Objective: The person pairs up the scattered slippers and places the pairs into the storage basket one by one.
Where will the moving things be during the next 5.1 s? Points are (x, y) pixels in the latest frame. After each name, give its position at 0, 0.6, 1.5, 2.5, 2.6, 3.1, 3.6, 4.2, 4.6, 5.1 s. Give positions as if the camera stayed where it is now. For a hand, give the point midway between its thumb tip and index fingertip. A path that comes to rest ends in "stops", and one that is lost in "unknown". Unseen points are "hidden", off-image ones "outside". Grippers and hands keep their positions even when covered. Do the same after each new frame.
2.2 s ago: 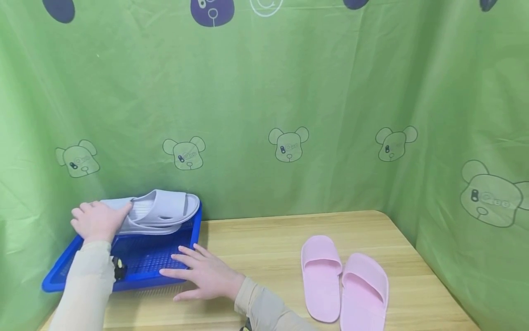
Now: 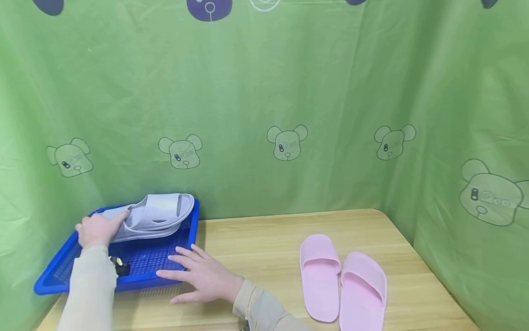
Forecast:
nested pair of gray slippers: (145, 219) (145, 222) (148, 226) (150, 231) stops
left hand: (132, 215) (131, 217) (135, 222) (140, 230) (141, 230) (142, 231) (136, 221) (130, 212) (126, 206) (122, 197)

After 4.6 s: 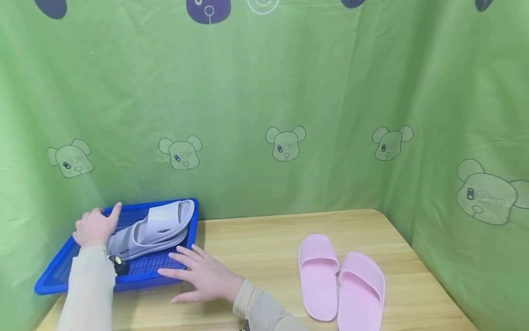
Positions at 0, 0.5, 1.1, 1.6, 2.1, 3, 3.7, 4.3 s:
left hand: (126, 206) (122, 197) (126, 192) (136, 192) (150, 193) (183, 204) (208, 215) (228, 221)

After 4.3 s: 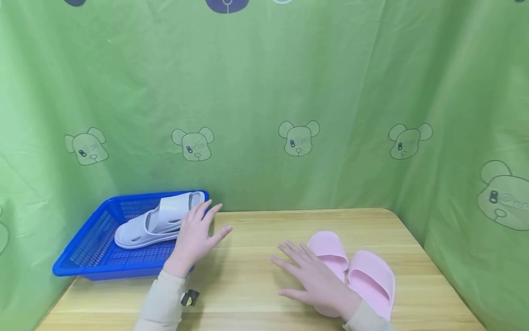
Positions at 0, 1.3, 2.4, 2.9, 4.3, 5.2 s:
left hand: (239, 215) (272, 227) (305, 233) (311, 234) (327, 237) (336, 239)
right hand: (289, 273) (325, 277) (351, 262) (359, 258) (367, 255) unknown

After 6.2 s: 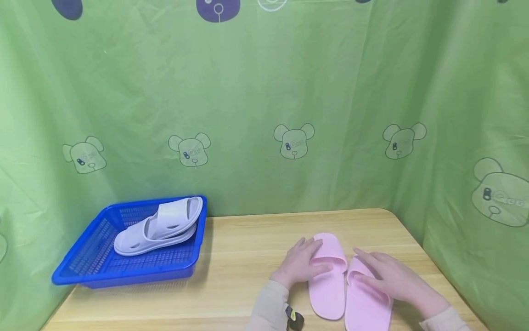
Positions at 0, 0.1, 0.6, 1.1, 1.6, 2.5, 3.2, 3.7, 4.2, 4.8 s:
pink slipper: (326, 277) (327, 277) (328, 284) (326, 283) (319, 276) (312, 266) (307, 262) (301, 257) (294, 253) (288, 247)
pink slipper: (369, 294) (369, 294) (370, 297) (369, 295) (367, 290) (362, 280) (362, 274) (358, 265) (356, 257) (353, 249)
left hand: (339, 251) (338, 251) (339, 252) (334, 252) (325, 245) (315, 237) (309, 234) (300, 231) (292, 229) (285, 226)
right hand: (365, 260) (365, 260) (366, 261) (366, 259) (369, 255) (373, 246) (378, 241) (376, 232) (377, 226) (377, 220)

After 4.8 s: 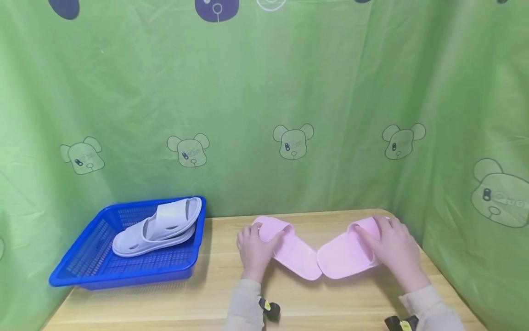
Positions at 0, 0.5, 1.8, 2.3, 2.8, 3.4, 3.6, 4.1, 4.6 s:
pink slipper: (288, 247) (283, 243) (276, 241) (276, 241) (276, 241) (276, 241) (278, 242) (278, 241) (274, 238)
pink slipper: (353, 250) (346, 242) (323, 234) (320, 235) (317, 235) (317, 236) (317, 236) (314, 235) (309, 234)
left hand: (285, 227) (279, 226) (274, 224) (275, 226) (277, 226) (279, 227) (280, 227) (278, 227) (274, 226)
right hand: (377, 221) (369, 215) (348, 208) (345, 210) (345, 210) (343, 212) (343, 212) (340, 213) (335, 211)

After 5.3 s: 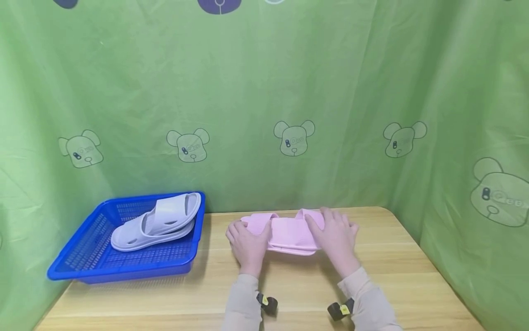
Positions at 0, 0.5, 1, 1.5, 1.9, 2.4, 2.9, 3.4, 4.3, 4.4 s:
right hand: (327, 211) (322, 212) (317, 215) (315, 217) (311, 221) (310, 230) stops

